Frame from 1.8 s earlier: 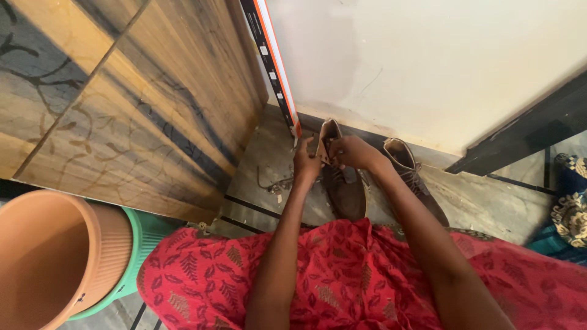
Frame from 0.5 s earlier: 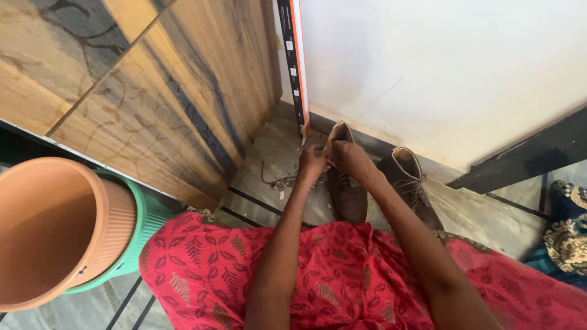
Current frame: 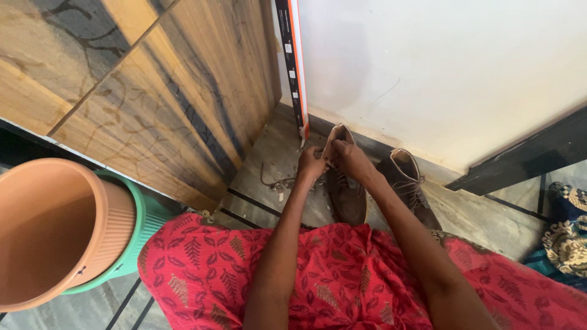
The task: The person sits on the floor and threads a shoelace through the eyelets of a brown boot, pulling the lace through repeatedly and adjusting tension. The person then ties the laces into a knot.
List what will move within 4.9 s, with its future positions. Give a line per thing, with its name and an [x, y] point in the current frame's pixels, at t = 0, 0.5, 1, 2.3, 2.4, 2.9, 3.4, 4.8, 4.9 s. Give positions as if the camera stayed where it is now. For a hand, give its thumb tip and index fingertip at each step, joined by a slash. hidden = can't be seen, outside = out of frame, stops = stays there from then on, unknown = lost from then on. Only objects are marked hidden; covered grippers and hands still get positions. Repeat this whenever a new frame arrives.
brown shoelace: [336, 171] [336, 171] [336, 171] [336, 173] [336, 173] [317, 158] [309, 154] stops
left hand: [325, 158]/[323, 149] [325, 157]/[324, 151] [328, 159]/[325, 150] [324, 163]/[318, 144] [319, 160]/[312, 140] [274, 141]/[268, 123] [254, 130]/[251, 110] [245, 123]/[246, 110] [250, 124]/[251, 114]
right hand: [335, 158]/[335, 151] [332, 154]/[332, 152] [330, 158]/[332, 149] [335, 163]/[331, 145] [338, 162]/[331, 148] [346, 156]/[337, 142] [346, 160]/[335, 150] [352, 146]/[349, 146] [352, 146]/[349, 145]

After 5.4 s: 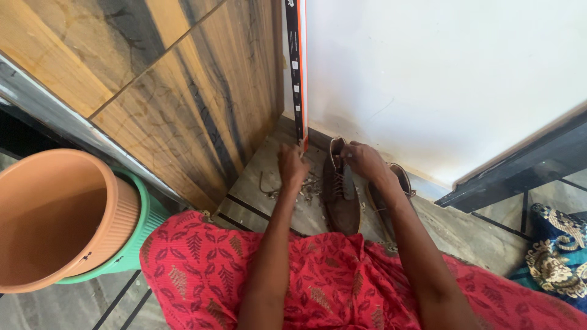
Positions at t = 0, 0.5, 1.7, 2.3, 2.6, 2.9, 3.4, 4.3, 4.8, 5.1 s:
brown shoelace: [327, 171] [332, 180] [340, 171] [340, 173] [338, 169] [341, 161] [352, 156] [346, 164] [343, 169] [343, 169]
left hand: [303, 158]/[300, 152] [320, 182]/[318, 179] [335, 148]/[341, 146] [335, 152]/[342, 141] [326, 153]/[332, 147] [325, 150]/[325, 144] [355, 148]/[354, 131] [358, 158]/[355, 154] [345, 167]/[342, 166] [341, 165]/[338, 164]
right hand: [348, 158]/[345, 155] [351, 165]/[341, 158] [339, 163]/[337, 162] [334, 168]/[332, 169] [337, 163]/[334, 162] [350, 153]/[340, 149] [362, 142]/[355, 138] [354, 158]/[349, 146] [343, 162]/[357, 166] [343, 162]/[355, 165]

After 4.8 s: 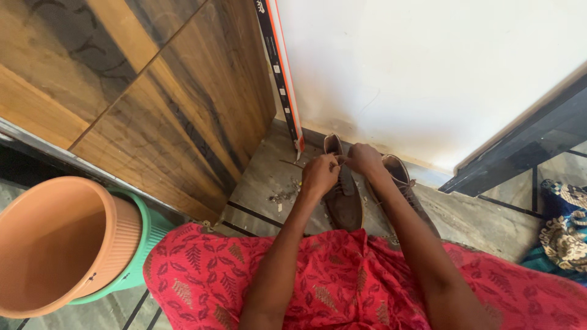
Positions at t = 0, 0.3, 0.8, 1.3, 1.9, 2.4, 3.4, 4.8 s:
brown shoelace: [338, 167] [339, 167] [342, 169] [343, 168] [344, 167] [345, 168] [366, 156] [360, 156]
left hand: [338, 165]/[336, 165] [335, 164]/[332, 163] [334, 163]/[334, 163] [336, 169]/[337, 168] [337, 169]/[339, 167] [336, 167]/[338, 165] [337, 174]/[343, 160] [328, 171]/[324, 166]
right hand: [339, 160]/[353, 162] [339, 160]/[351, 162] [353, 160]/[354, 162] [357, 161]/[354, 159] [352, 162]/[349, 160] [349, 169]/[347, 164] [418, 134]/[415, 135] [418, 120]/[414, 119]

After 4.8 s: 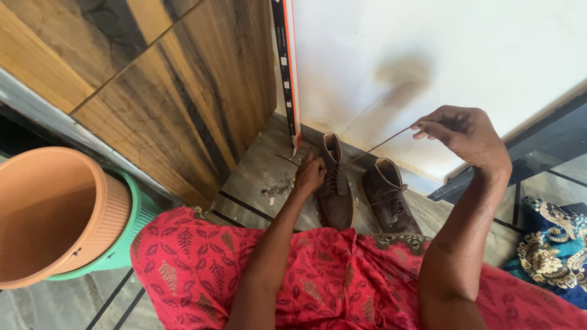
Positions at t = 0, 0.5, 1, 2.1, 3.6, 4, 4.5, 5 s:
brown shoelace: [360, 157] [361, 156] [363, 155] [350, 157] [326, 173] stops
left hand: [325, 171]/[322, 165] [311, 166]/[311, 167] [306, 172]/[306, 172] [324, 162]/[330, 155] [312, 159]/[311, 147] [312, 163]/[309, 146] [313, 163]/[310, 146] [309, 162]/[313, 153]
right hand: [422, 124]/[418, 123] [441, 126]/[439, 127] [445, 128]/[443, 128] [393, 136]/[390, 134] [325, 160]/[319, 158] [322, 159]/[321, 157] [321, 160]/[322, 157] [318, 157]/[321, 156]

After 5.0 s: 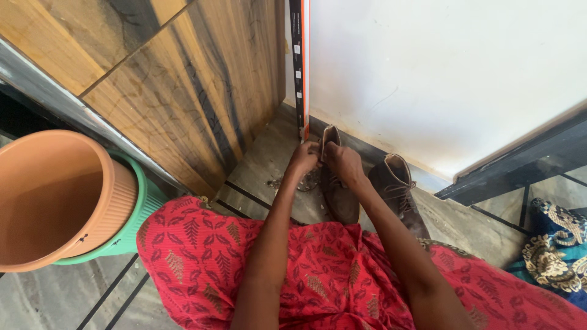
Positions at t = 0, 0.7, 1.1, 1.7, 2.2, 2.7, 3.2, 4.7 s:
brown shoelace: [332, 170] [330, 167] [318, 159] [308, 153] [308, 154] [309, 154] [307, 153] [366, 155]
left hand: [317, 157]/[321, 148] [308, 153]/[312, 143] [279, 143]/[283, 131] [253, 132]/[261, 122] [249, 133]/[258, 122] [247, 130]/[253, 121] [244, 128]/[247, 120] [372, 143]/[375, 140]
right hand: [326, 153]/[329, 151] [334, 160]/[329, 148] [339, 162]/[329, 150] [343, 157]/[333, 148] [337, 161]/[330, 156] [322, 176]/[320, 165] [315, 163]/[322, 165] [385, 136]/[377, 131]

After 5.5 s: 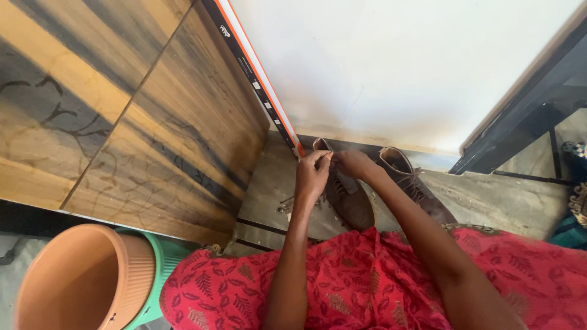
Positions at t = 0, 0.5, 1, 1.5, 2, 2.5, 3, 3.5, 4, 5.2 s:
brown shoelace: [334, 171] [337, 172] [340, 169] [341, 169] [342, 168] [342, 169] [341, 170] [342, 169] [356, 157] [370, 153]
left hand: [329, 154]/[330, 152] [331, 161]/[331, 161] [336, 166]/[337, 165] [338, 167]/[339, 166] [338, 165]/[338, 163] [338, 167]/[338, 165] [340, 170]/[337, 166] [336, 168]/[337, 168] [337, 174]/[335, 158] [329, 167]/[330, 163]
right hand: [335, 163]/[335, 160] [341, 163]/[336, 160] [347, 161]/[344, 152] [346, 163]/[343, 152] [350, 163]/[342, 158] [347, 166]/[344, 166] [345, 165]/[341, 165] [344, 166]/[342, 166] [375, 146]/[374, 147] [444, 117]/[444, 120]

